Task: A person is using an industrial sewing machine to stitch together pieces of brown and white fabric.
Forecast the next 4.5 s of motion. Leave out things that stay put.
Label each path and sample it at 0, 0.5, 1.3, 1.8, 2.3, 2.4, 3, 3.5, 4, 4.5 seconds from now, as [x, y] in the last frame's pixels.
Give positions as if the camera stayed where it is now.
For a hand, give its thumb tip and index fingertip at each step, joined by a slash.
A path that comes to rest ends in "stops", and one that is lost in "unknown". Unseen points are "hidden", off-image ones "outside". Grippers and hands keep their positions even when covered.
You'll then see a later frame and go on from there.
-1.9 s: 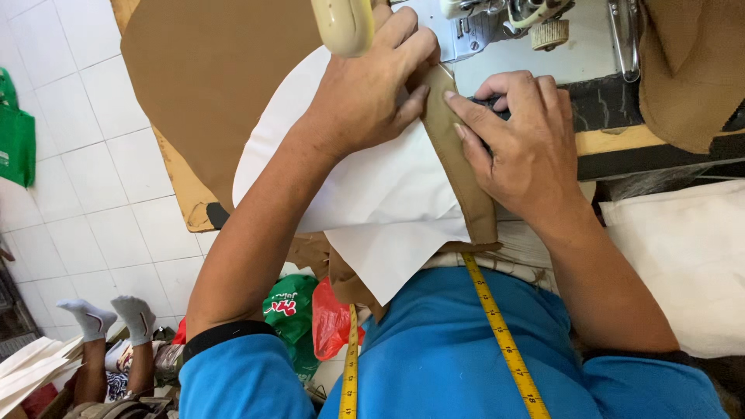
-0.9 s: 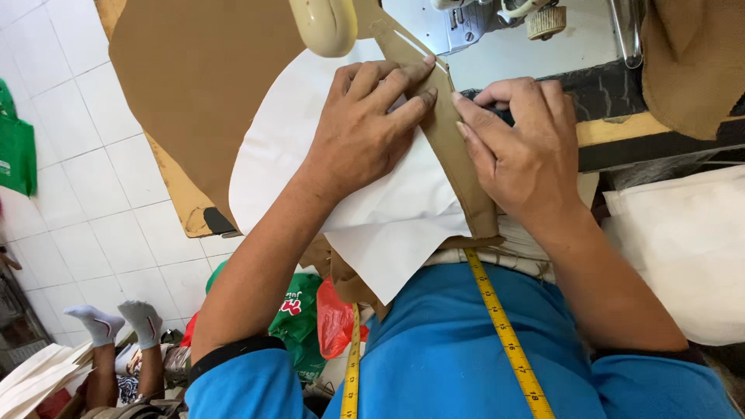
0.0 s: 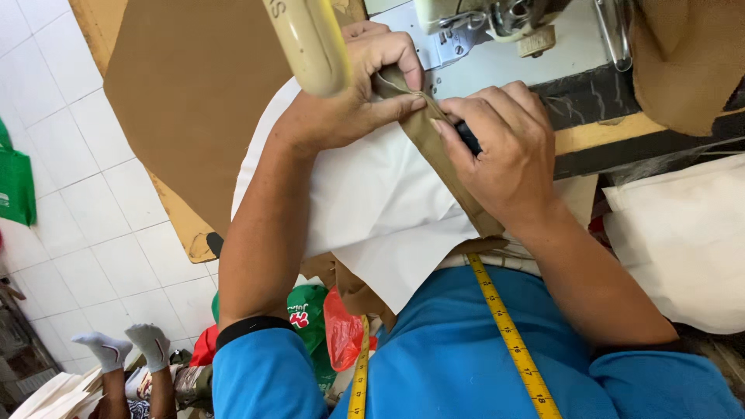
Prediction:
brown fabric panel with white pocket lining: [349, 163] [341, 163] [338, 169] [337, 167] [337, 167] [339, 166] [356, 167] [330, 148] [323, 124] [310, 121]
left hand: [422, 94]/[410, 91] [411, 100]/[418, 87] [415, 94]/[396, 84] [416, 97]/[395, 84] [414, 101]/[418, 97] [417, 93]/[421, 95] [417, 78]/[421, 68] [445, 164]/[449, 89] [438, 145]/[451, 60] [431, 147]/[441, 61]
right hand: [440, 113]/[447, 104] [423, 119]/[432, 87] [418, 105]/[421, 92] [421, 102]/[428, 104] [426, 108]/[435, 111] [429, 110]/[440, 109] [450, 122]/[441, 91] [473, 103]/[465, 57] [486, 66]/[501, 30] [483, 69]/[496, 28]

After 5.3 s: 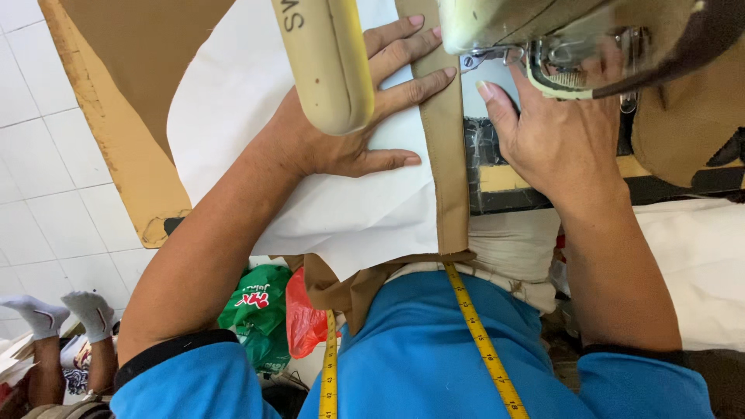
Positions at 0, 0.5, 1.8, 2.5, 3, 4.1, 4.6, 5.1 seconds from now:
brown fabric panel with white pocket lining: [291, 116] [297, 113] [324, 142] [323, 133] [314, 132] [327, 151] [329, 149] [322, 146]
left hand: [420, 166]/[449, 74] [425, 162]/[458, 72] [430, 179]/[445, 165] [450, 192]/[441, 153] [446, 199]/[460, 124] [442, 256]/[469, 173] [440, 261]/[465, 168] [423, 244]/[447, 154]
right hand: [486, 85]/[508, 57] [492, 91]/[519, 50] [480, 186]/[480, 148] [452, 180]/[474, 127] [462, 187]/[469, 122] [459, 255]/[477, 211] [461, 223]/[481, 188] [489, 220]/[466, 199]

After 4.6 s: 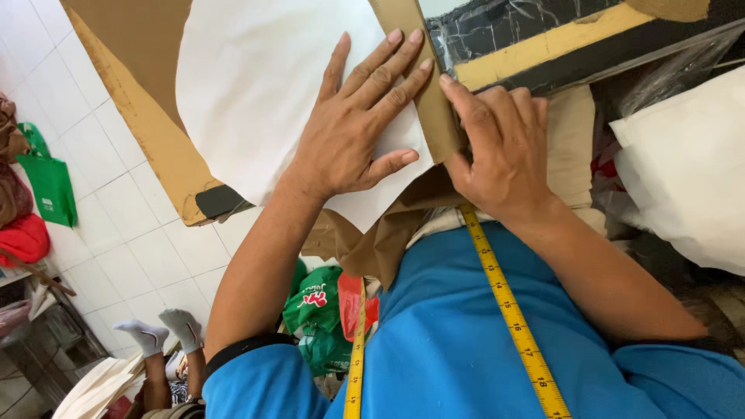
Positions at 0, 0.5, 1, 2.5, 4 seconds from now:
brown fabric panel with white pocket lining: [289, 70] [284, 70] [313, 73] [273, 56] [245, 29]
left hand: [419, 158]/[430, 63] [397, 144]/[408, 54] [298, 91]/[311, 36] [439, 188]/[454, 98] [407, 129]/[417, 40]
right hand: [447, 131]/[450, 79] [477, 120]/[443, 99] [474, 132]/[441, 105] [474, 134]/[460, 117] outside

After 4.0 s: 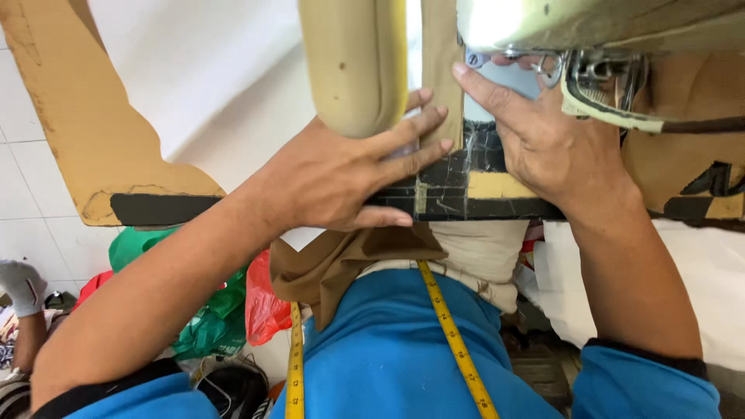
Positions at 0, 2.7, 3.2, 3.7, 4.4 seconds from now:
brown fabric panel with white pocket lining: [262, 47] outside [190, 6] [141, 31] [173, 137]
metal thread snips: [622, 103] [622, 103] [622, 103] [622, 103] [508, 76]
left hand: [409, 221]/[449, 144] outside unknown

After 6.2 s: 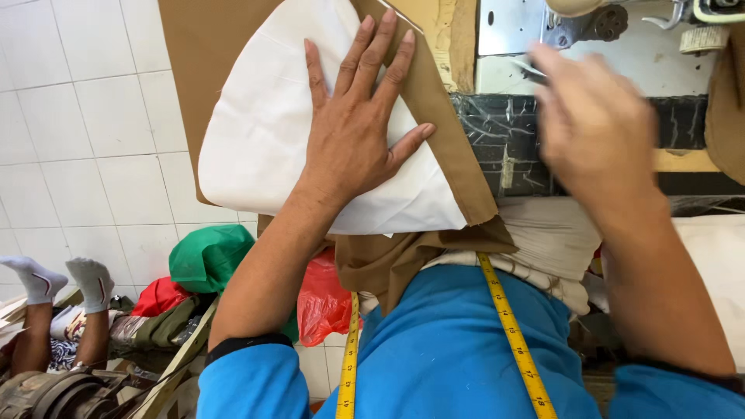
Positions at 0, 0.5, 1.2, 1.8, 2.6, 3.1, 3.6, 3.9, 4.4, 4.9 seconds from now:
brown fabric panel with white pocket lining: [309, 116] [328, 113] [393, 108] [398, 106] [393, 80] [391, 76] [384, 76] [376, 81] [389, 74] [391, 55]
metal thread snips: [538, 73] [710, 105] stops
left hand: [438, 121]/[412, 35] outside [503, 89]/outside [524, 147]/[552, 71] [526, 136]/[564, 53] [527, 139]/[570, 48] [525, 138]/[567, 48] [520, 146]/[562, 56] [529, 185]/[555, 103] [534, 211]/[563, 133]
right hand: [541, 86]/[527, 59] [507, 161]/[514, 127] [561, 76]/[589, 1] [629, 36]/[627, 35] [565, 74]/[578, 26] [570, 71]/[579, 21] [566, 73]/[577, 23] [567, 82]/[584, 20] [585, 73]/[559, 48] [591, 72]/[561, 43]

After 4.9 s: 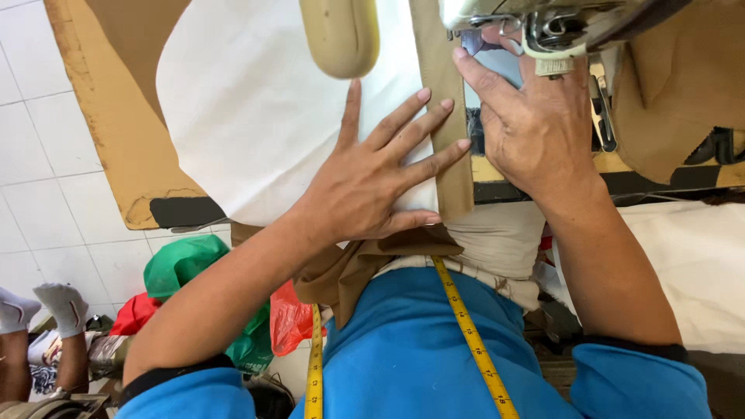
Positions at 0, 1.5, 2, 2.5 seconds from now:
brown fabric panel with white pocket lining: [285, 76] [279, 73] [279, 52] [271, 32]
left hand: [448, 223]/[471, 144] [423, 201]/[457, 116] [423, 164]/[442, 86] [425, 122]/[440, 51]

